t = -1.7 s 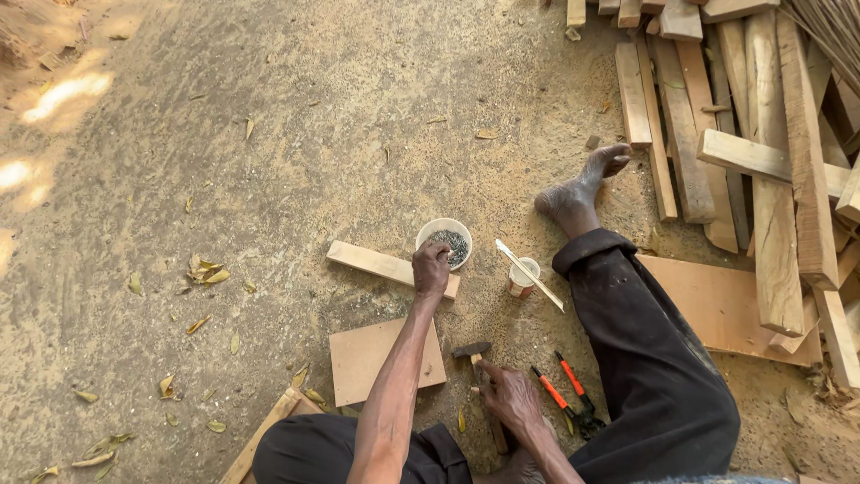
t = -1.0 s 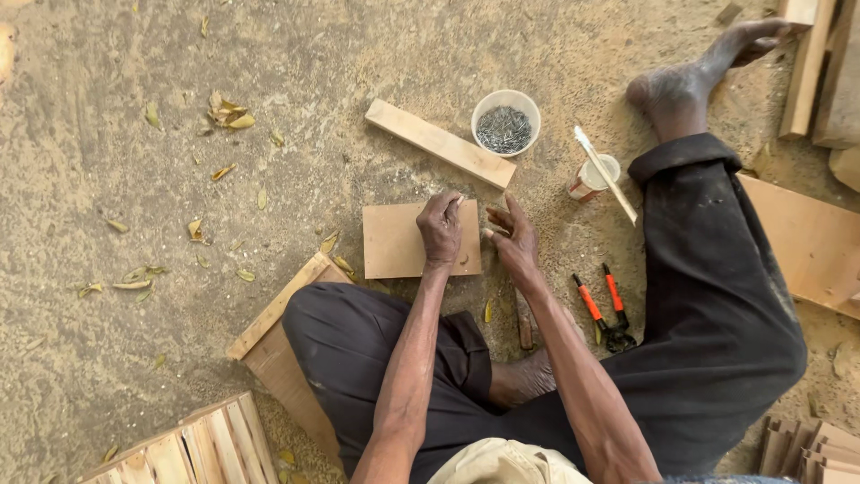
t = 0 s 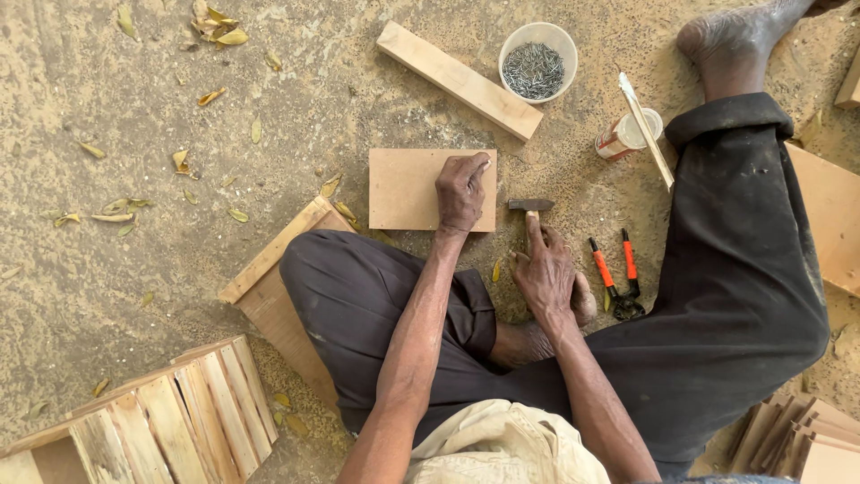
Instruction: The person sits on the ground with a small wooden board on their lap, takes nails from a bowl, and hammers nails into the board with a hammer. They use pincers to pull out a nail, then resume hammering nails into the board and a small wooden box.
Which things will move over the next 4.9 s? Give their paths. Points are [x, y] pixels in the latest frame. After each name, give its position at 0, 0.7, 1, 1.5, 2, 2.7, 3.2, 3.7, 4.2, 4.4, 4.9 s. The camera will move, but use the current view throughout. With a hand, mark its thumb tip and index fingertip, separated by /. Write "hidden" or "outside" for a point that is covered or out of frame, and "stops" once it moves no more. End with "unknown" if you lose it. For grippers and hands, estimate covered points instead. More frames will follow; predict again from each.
hammer with a wooden handle: [533, 238] [529, 249] [534, 241] [536, 197] [522, 195] [526, 201] [511, 203] [509, 202] [513, 196] [515, 193] [513, 203]
left hand: [486, 164]/[487, 155] [491, 165]/[488, 155] [490, 166]/[485, 147] [489, 165]/[483, 148] [488, 167]/[482, 152] [498, 189]/[474, 154] [491, 196]/[473, 155] [489, 196]/[473, 156] [493, 196]/[474, 158] [490, 191]/[473, 155] [490, 191]/[468, 150]
right hand: [517, 258]/[536, 213] [518, 262]/[541, 241] [525, 258]/[542, 229] [530, 240]/[565, 193] [530, 236]/[533, 205] [536, 247]/[539, 214] [522, 244]/[521, 212] [526, 238]/[518, 206] stops

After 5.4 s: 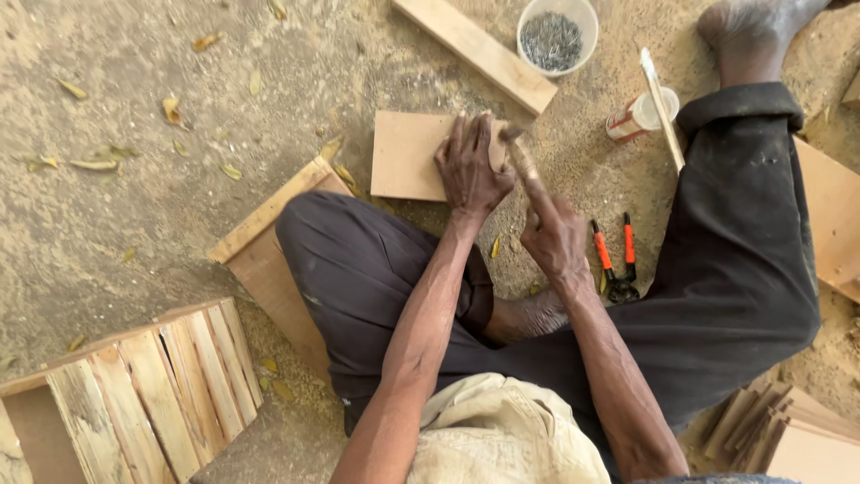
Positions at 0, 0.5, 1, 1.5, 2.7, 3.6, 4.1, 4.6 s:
hammer with a wooden handle: [527, 172] [532, 172] [537, 165] [535, 168] [545, 168] [567, 186] [557, 179] [560, 177]
left hand: [507, 158]/[483, 116] [505, 159]/[484, 113] [502, 161]/[483, 114] [504, 161]/[486, 115] [501, 166]/[484, 108] [505, 152]/[500, 122] stops
right hand: [536, 203]/[534, 173] [538, 205]/[534, 179] [540, 203]/[539, 171] [546, 211]/[539, 173] [545, 208]/[542, 179] [550, 206]/[575, 178] [545, 205]/[562, 180] [540, 207]/[560, 177]

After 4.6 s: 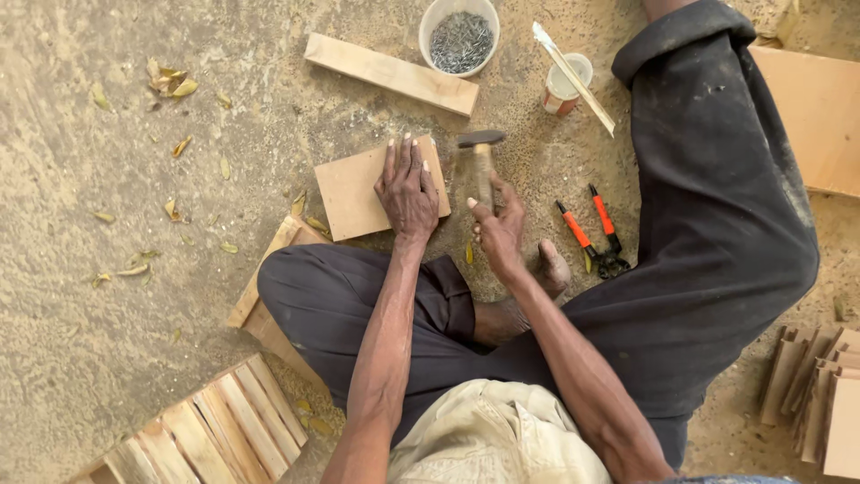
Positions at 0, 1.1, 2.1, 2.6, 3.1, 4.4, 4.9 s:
small wooden box with a flat board panel: [382, 188] [379, 219] [356, 211] [342, 213] [377, 205] [399, 172] [399, 180]
hammer with a wooden handle: [484, 179] [472, 199] [355, 220] [472, 226] [474, 245] [507, 232] [483, 203]
left hand: [425, 167]/[413, 142] [417, 264]/[328, 193] [394, 252]/[305, 178] [388, 255]/[281, 186] [425, 245]/[377, 151] [361, 178]/[352, 179] [379, 191]/[352, 186]
right hand: [474, 212]/[489, 176] [480, 243]/[499, 193] [398, 253]/[366, 219] [470, 251]/[487, 213] [441, 215]/[445, 189] [518, 258]/[518, 235] [488, 233]/[499, 195]

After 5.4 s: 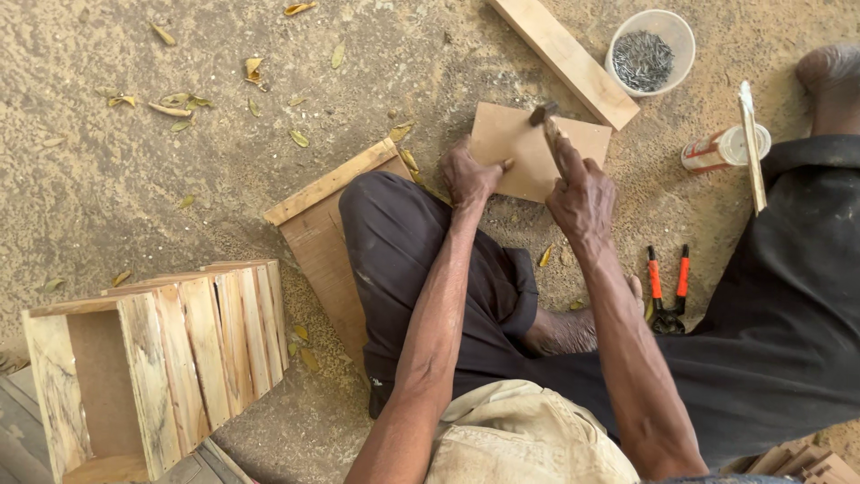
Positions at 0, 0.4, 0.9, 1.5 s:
hammer with a wooden handle: [559, 148] [573, 129] [593, 150] [601, 271]
right hand: [566, 172]/[565, 135] [569, 168]/[570, 127] [587, 191]/[596, 149] [598, 281]/[624, 246]

